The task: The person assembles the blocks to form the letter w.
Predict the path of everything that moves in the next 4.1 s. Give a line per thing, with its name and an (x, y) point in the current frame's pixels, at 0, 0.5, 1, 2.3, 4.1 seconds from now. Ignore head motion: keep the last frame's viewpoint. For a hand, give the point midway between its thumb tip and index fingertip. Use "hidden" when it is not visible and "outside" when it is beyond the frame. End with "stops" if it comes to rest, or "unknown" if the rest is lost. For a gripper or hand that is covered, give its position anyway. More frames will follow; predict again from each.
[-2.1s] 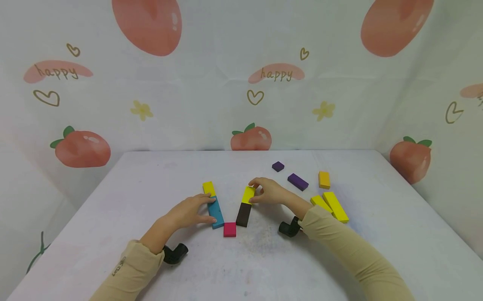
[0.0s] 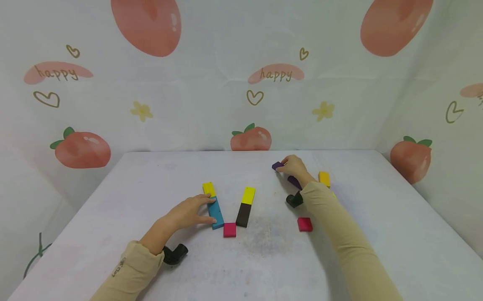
small purple square block: (277, 166) (278, 166) (278, 169) (269, 180) (262, 185)
right hand: (279, 167) (280, 166) (278, 170) (268, 181) (261, 186)

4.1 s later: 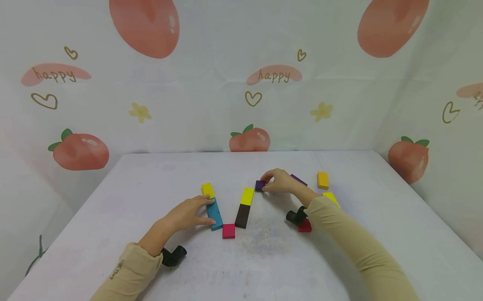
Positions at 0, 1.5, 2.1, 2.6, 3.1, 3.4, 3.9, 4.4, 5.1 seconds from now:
purple rectangular block: (299, 180) (299, 180) (299, 180) (296, 182) (296, 182) (295, 182) (293, 181) (284, 185) (275, 190)
right hand: (260, 186) (259, 186) (280, 178) (294, 179) (295, 182) (295, 182) (292, 181) (282, 185) (274, 191)

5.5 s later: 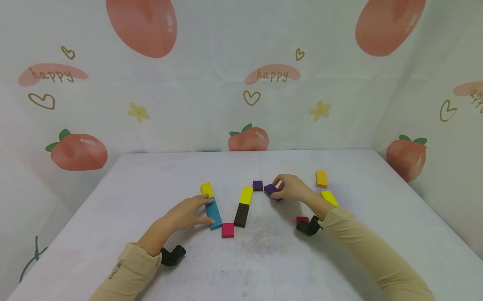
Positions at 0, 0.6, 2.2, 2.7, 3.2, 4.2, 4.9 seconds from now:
medium yellow rectangular block: (316, 203) (316, 203) (316, 203) (316, 203) (316, 203) (318, 206) (306, 201)

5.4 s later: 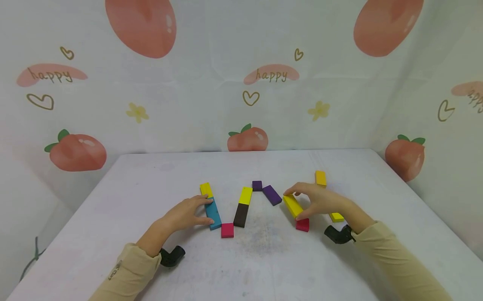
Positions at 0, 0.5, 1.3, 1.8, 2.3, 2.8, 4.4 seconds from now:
medium yellow rectangular block: (294, 207) (288, 211) (285, 212) stops
right hand: (289, 208) (283, 213) stops

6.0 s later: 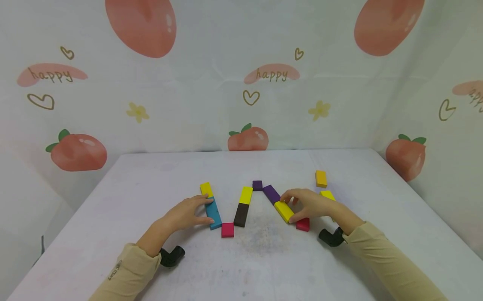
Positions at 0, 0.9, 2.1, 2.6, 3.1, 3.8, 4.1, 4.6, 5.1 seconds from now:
long yellow rectangular block: (328, 196) (328, 196) (328, 196) (328, 196) (328, 196) (328, 196) (328, 196) (328, 196) (332, 205)
right hand: (283, 214) (300, 218) (304, 226) unknown

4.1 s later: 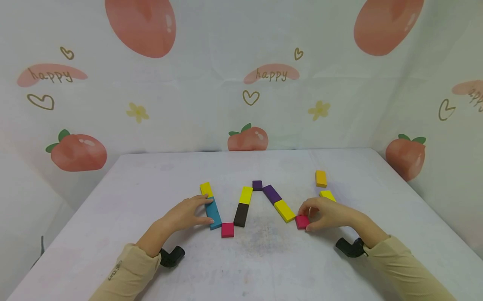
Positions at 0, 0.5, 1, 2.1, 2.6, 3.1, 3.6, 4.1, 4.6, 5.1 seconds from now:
long yellow rectangular block: (328, 196) (328, 196) (332, 205) (322, 203) (316, 202) (314, 202) stops
right hand: (302, 225) (314, 211) (328, 206) (317, 204) (311, 203) (308, 203) (308, 200) (309, 205) stops

